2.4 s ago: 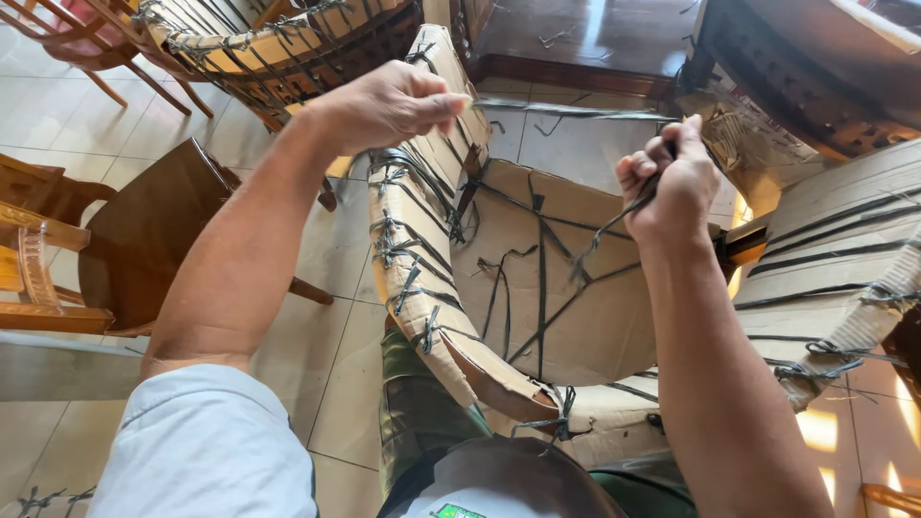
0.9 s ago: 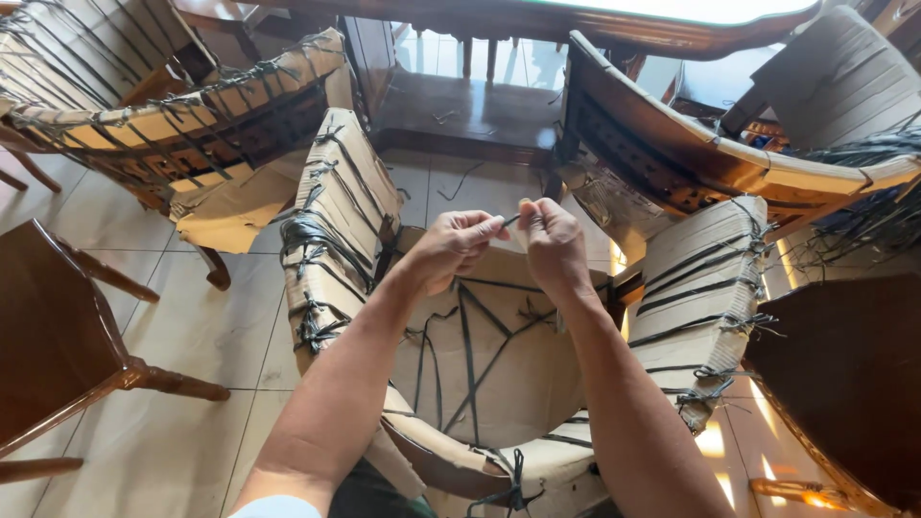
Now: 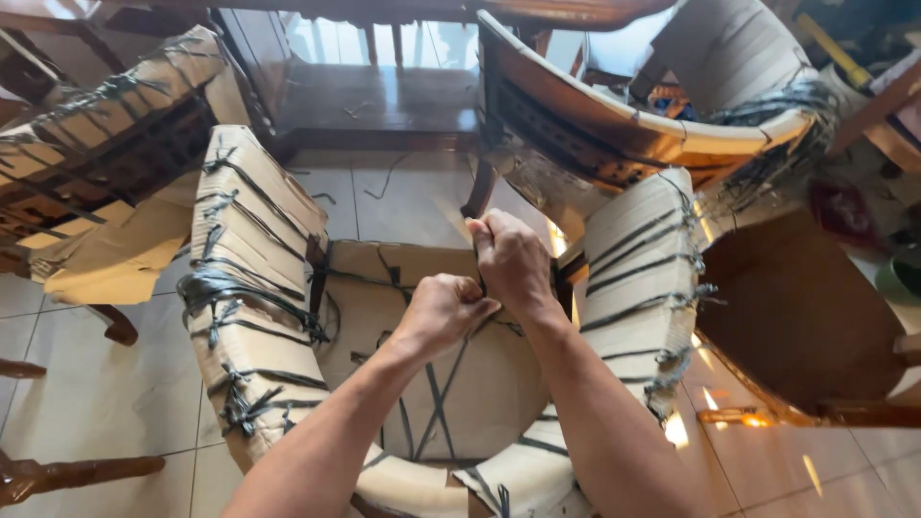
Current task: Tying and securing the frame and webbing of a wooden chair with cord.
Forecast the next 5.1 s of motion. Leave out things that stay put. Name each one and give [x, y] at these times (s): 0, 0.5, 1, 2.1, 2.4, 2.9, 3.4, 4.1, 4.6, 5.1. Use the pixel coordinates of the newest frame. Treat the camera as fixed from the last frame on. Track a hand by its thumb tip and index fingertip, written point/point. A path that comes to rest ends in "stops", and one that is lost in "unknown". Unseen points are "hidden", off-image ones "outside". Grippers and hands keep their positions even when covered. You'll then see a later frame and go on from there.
short dark plastic cord: [481, 276] [469, 297] [486, 315] [486, 414] [495, 422] [494, 384] [531, 415] [599, 496] outside [626, 517]
left hand: [491, 313]/[484, 315] [476, 315]/[476, 320] [476, 345]/[474, 343] [488, 441]/[487, 435] [488, 444]/[488, 439] [530, 352]/[520, 369] [572, 352]/[544, 377] [631, 441]/[600, 446] [623, 502]/[597, 502] outside/[584, 515]
right hand: [474, 222]/[481, 237] [460, 232]/[451, 225] [653, 342]/[652, 322] [500, 478]/[502, 467] [501, 490]/[499, 477] [542, 512]/[538, 511] outside outside outside [650, 510]/[642, 506]

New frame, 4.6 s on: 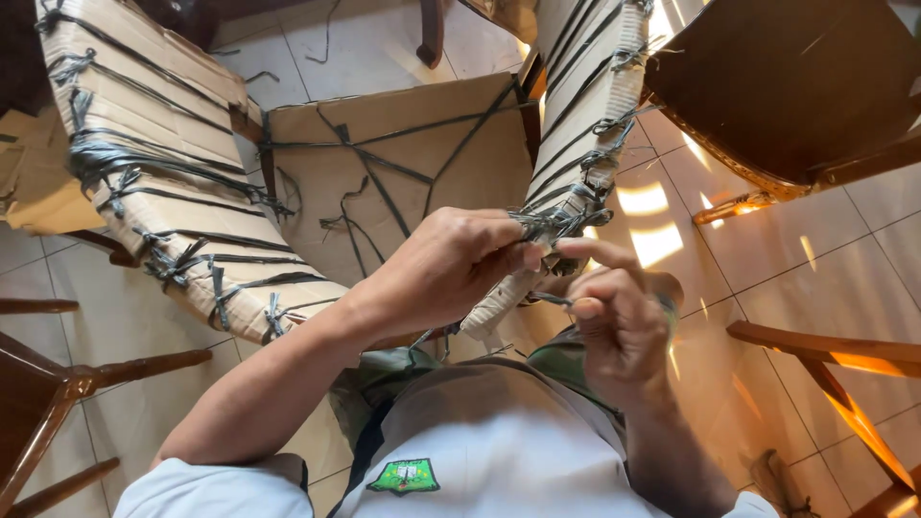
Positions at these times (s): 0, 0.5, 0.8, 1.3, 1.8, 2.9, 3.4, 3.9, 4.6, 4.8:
short dark plastic cord: [538, 282] [545, 276] [526, 231] [530, 261] [524, 260] [524, 263] [513, 256] [518, 260] [527, 267] [526, 261]
left hand: [533, 259]/[510, 268] [545, 292]/[519, 290] [542, 239]/[497, 284] [532, 234]/[491, 288] [527, 235]/[525, 254] [524, 230]/[518, 252] [521, 217]/[528, 242] [530, 216]/[532, 243] [526, 294]/[508, 280] [509, 267]/[495, 270]
right hand: [573, 303]/[573, 306] [543, 252]/[556, 259] [547, 272]/[539, 217] [545, 251]/[540, 249] [588, 262]/[600, 207] [541, 260]/[531, 247] [526, 268]/[528, 260] [529, 266]/[530, 249] [540, 261]/[530, 261] [533, 269]/[532, 268]

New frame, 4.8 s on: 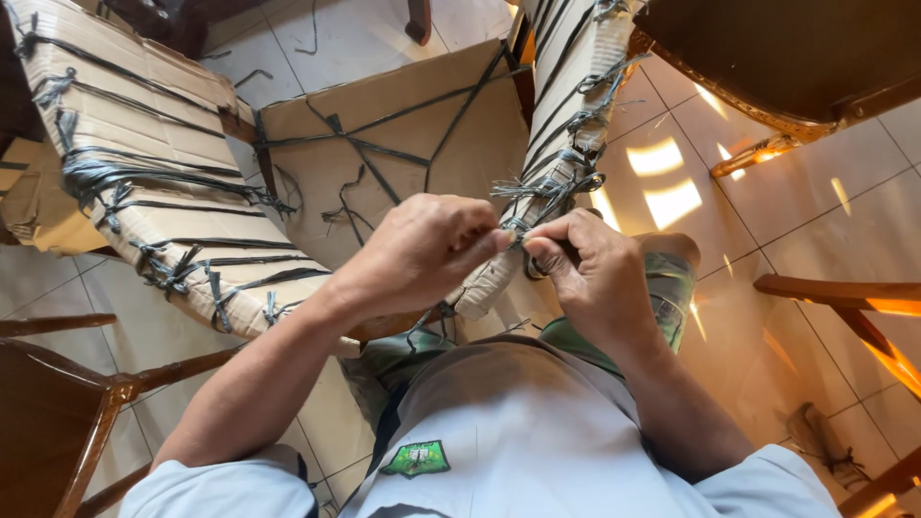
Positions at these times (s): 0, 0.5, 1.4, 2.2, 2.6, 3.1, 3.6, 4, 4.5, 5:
short dark plastic cord: [518, 236] [542, 259] [518, 242] [520, 247] [522, 249] [525, 259] [536, 255] [531, 251] [537, 258] [530, 259]
left hand: [499, 244]/[487, 249] [521, 263]/[517, 287] [468, 174]/[472, 206] [493, 237]/[452, 260] [520, 217]/[521, 221] [513, 242]/[515, 240] [540, 278]/[535, 263] [537, 279]/[514, 284] [538, 255]/[530, 288] [529, 272]/[530, 232]
right hand: [526, 243]/[526, 242] [541, 267]/[545, 289] [591, 242]/[569, 246] [554, 270]/[546, 299] [555, 274]/[545, 305] [548, 282]/[546, 303] [542, 274]/[537, 280] [541, 262]/[540, 221] [567, 294]/[569, 295] [545, 295]/[547, 293]

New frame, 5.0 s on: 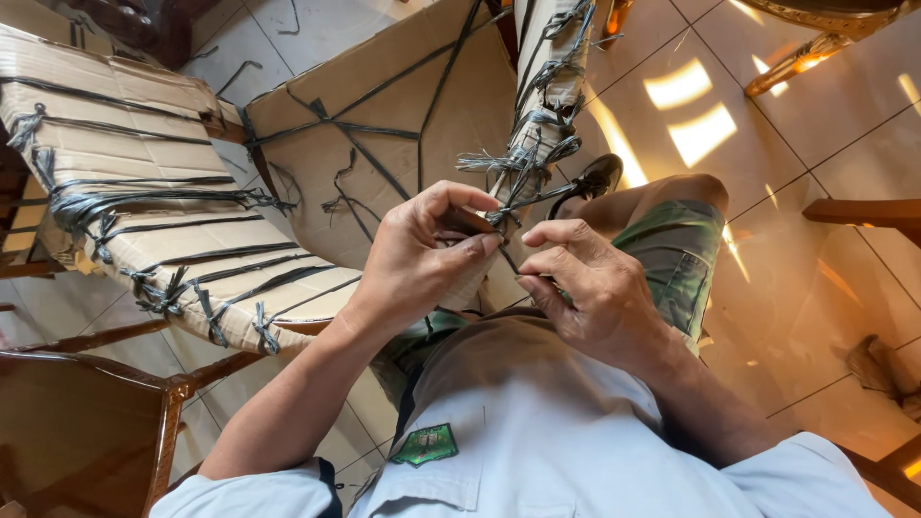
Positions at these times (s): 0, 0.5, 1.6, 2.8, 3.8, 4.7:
short dark plastic cord: [502, 237] [509, 232] [525, 215] [510, 234] [504, 239] [502, 235]
left hand: [503, 251]/[499, 209] [487, 233]/[491, 200] [501, 226]/[512, 222] [481, 208]/[491, 213] [486, 229]/[490, 225] [502, 232]/[506, 230]
right hand: [522, 273]/[524, 270] [552, 220]/[555, 240] [560, 187]/[548, 210] [525, 242]/[536, 234] [530, 255]/[533, 262] [516, 276]/[515, 261]

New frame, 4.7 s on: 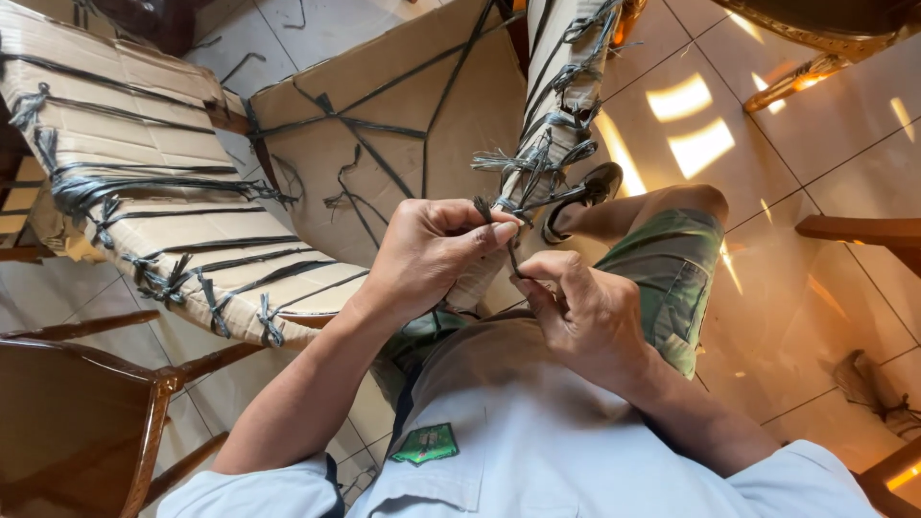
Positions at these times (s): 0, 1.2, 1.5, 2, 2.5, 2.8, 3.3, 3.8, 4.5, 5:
short dark plastic cord: [509, 236] [516, 232] [520, 236] [518, 234] [497, 254] [510, 233] [510, 253] [517, 234] [510, 213] [505, 233]
left hand: [509, 233]/[513, 231] [483, 207]/[490, 211] [488, 205]/[496, 212] [488, 206]/[492, 213] [501, 274]/[511, 258] [507, 240]/[496, 268] [502, 257]/[506, 248] [503, 235]/[512, 227] [504, 247]/[515, 233] [481, 227]/[491, 214]
right hand: [522, 277]/[522, 262] [548, 236]/[557, 196] [537, 243]/[545, 227] [549, 241]/[559, 261] [504, 262]/[499, 263] [522, 249]/[520, 237] [510, 283]/[509, 285] [509, 271]/[506, 274] [521, 238]/[505, 227] [529, 244]/[526, 244]

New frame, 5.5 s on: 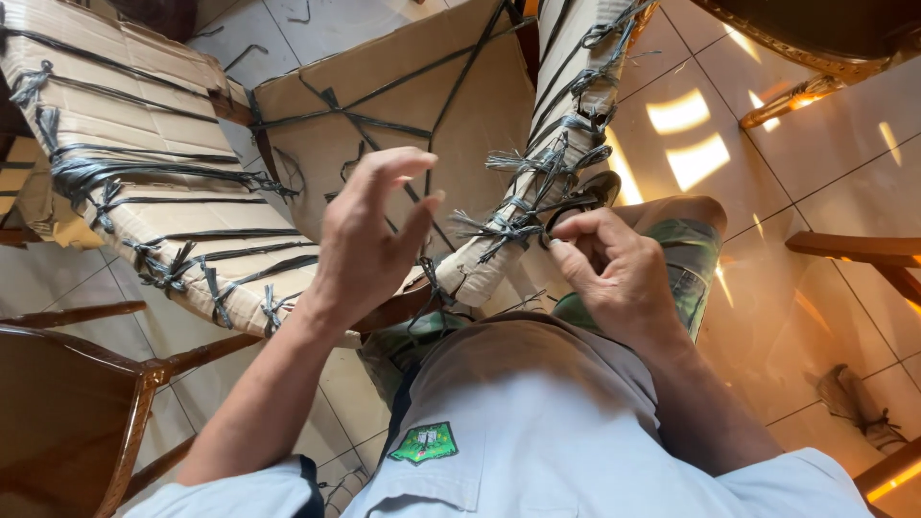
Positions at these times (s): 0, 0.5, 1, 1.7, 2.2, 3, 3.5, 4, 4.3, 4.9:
left hand: [438, 196]/[432, 156] [490, 254]/[482, 256] [480, 261]/[470, 274] [464, 238]/[469, 231] [459, 232]/[460, 237] [321, 373]/[297, 383] [267, 409]/[177, 192] [316, 308]/[288, 205] [229, 351]/[182, 222] [374, 347]/[331, 363]
right hand: [558, 248]/[556, 237] [524, 234]/[515, 218] [527, 232]/[520, 225] [525, 229]/[529, 233] [534, 233]/[539, 235] [674, 223]/[687, 178] outside [536, 208]/[497, 100] [309, 255]/[251, 153] [385, 141]/[383, 141]

